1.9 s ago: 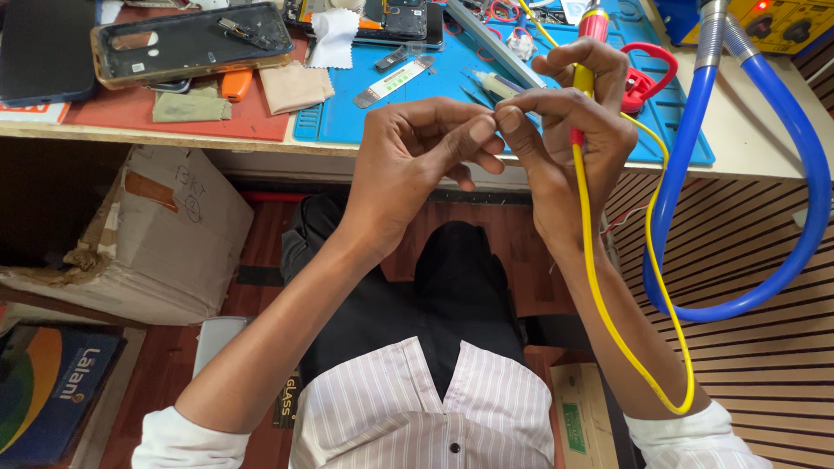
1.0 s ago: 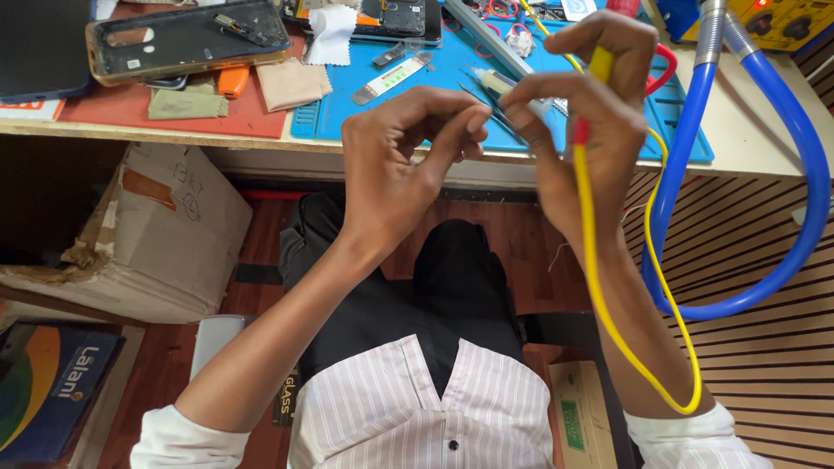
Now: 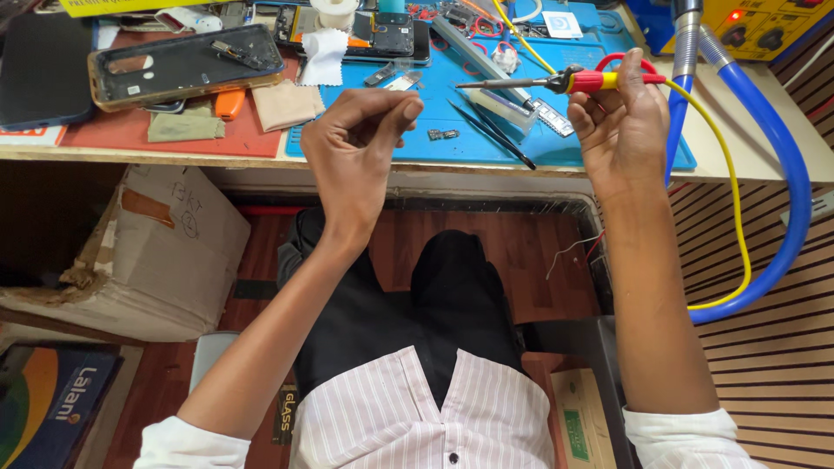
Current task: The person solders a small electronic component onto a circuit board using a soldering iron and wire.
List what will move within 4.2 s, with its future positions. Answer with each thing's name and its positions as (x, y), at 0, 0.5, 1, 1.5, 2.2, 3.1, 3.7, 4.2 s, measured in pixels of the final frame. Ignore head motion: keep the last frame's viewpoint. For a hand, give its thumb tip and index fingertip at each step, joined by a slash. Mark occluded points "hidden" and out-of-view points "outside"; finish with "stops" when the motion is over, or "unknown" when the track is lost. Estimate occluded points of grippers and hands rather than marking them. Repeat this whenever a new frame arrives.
red and yellow soldering iron: (577, 82) (564, 79) (560, 82) (560, 83) (559, 83) (560, 82) (560, 81) hidden
right hand: (644, 49)/(610, 74) (625, 57)/(595, 71) (598, 72)/(597, 69) (599, 72)/(593, 66) stops

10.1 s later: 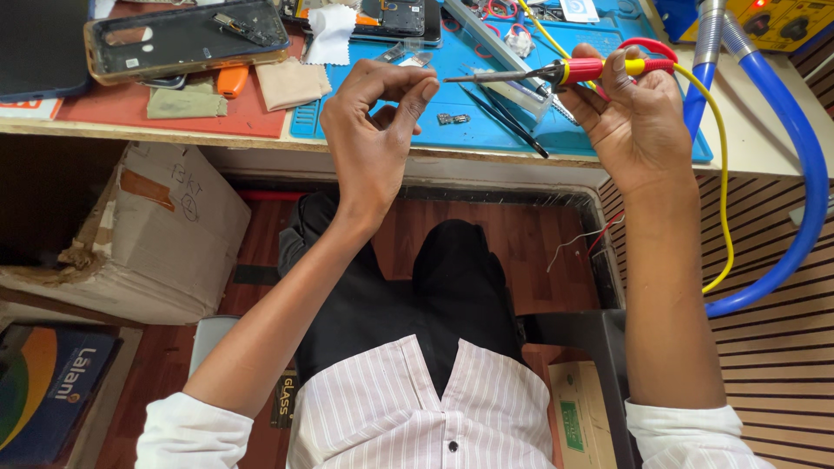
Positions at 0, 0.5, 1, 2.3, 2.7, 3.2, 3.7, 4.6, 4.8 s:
red and yellow soldering iron: (575, 70) (573, 70) (575, 66) (607, 46) (604, 57) (597, 62) (599, 61) (580, 76) (580, 76)
small circuit board: (453, 119) (453, 119) (453, 119) (446, 96) (441, 101) (433, 102) stops
left hand: (434, 81)/(434, 76) (434, 81)/(434, 75) (422, 72)/(422, 66) (435, 96)/(432, 90) (430, 101)/(427, 88) (423, 100)/(420, 84) (418, 107)/(418, 84) (422, 101)/(420, 80) (422, 100)/(420, 79)
right hand: (619, 54)/(607, 53) (618, 55)/(608, 52) (622, 50)/(611, 50) (656, 49)/(682, 40) (652, 46)/(686, 35) (628, 51)/(664, 41) (630, 48)/(671, 42) (606, 57)/(646, 48) (605, 59)/(646, 50)

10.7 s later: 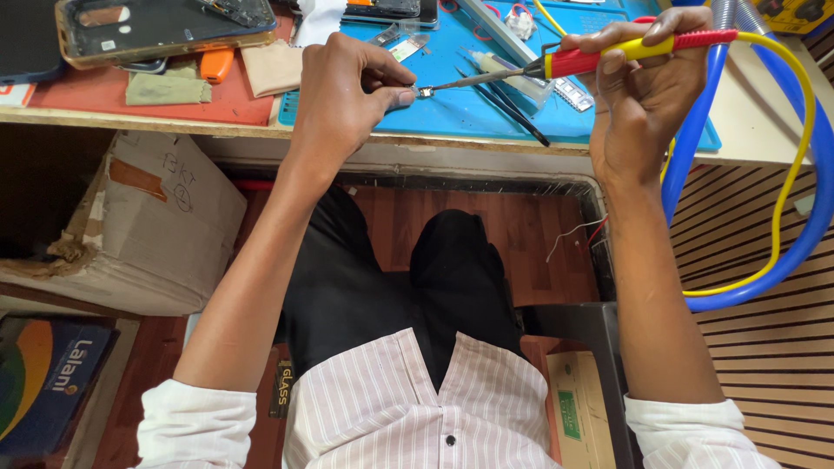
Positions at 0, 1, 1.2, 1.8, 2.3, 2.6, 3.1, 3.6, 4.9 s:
red and yellow soldering iron: (579, 61) (576, 61) (576, 63) (577, 62) (580, 60) (623, 36) (626, 33) (623, 37) (639, 33)
left hand: (412, 94)/(412, 70) (413, 94)/(411, 69) (412, 93)/(411, 68) (411, 93)/(411, 70) (411, 93)/(411, 70) (410, 97)/(414, 76) (416, 99)/(418, 77) (420, 94)/(417, 79) (479, 98)/(512, 88)
right hand: (607, 44)/(647, 39) (605, 44)/(649, 34) (604, 41)/(646, 38) (605, 44)/(647, 38) (610, 40)/(654, 32) (667, 30)/(701, 23) (672, 33)/(701, 30) (671, 33)/(701, 24) (681, 45)/(716, 30)

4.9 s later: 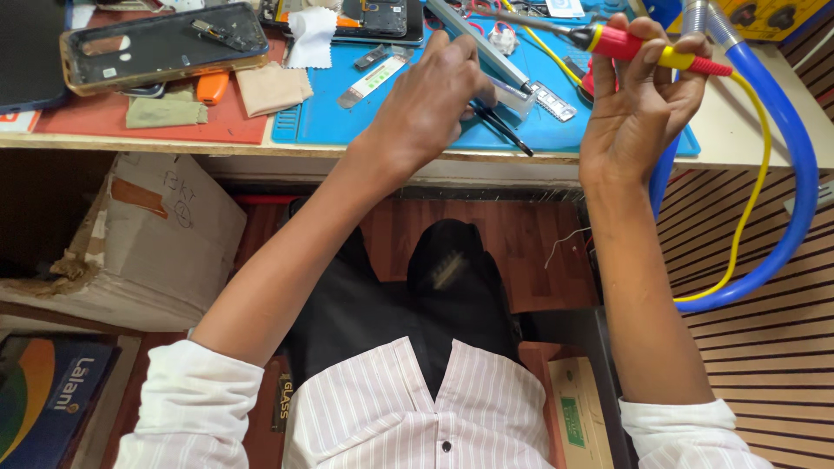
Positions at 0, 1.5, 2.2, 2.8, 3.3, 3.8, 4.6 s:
red and yellow soldering iron: (611, 42) (610, 50) (599, 56) (565, 56) (552, 45) stops
black tweezers: (498, 124) (358, 25) (361, 45) (360, 50) (362, 54) (361, 56) (362, 62)
left hand: (462, 107)/(493, 97) (379, 40)/outside (392, 60)/(394, 59) (390, 65)/(390, 62) (391, 66)/(391, 64) (385, 65)/(387, 66) (380, 65)/(380, 68)
right hand: (651, 52)/(683, 37) (661, 47)/(702, 18) (645, 43)/(679, 19) (604, 34)/outside (591, 12)/outside (577, 24)/outside (582, 20)/outside

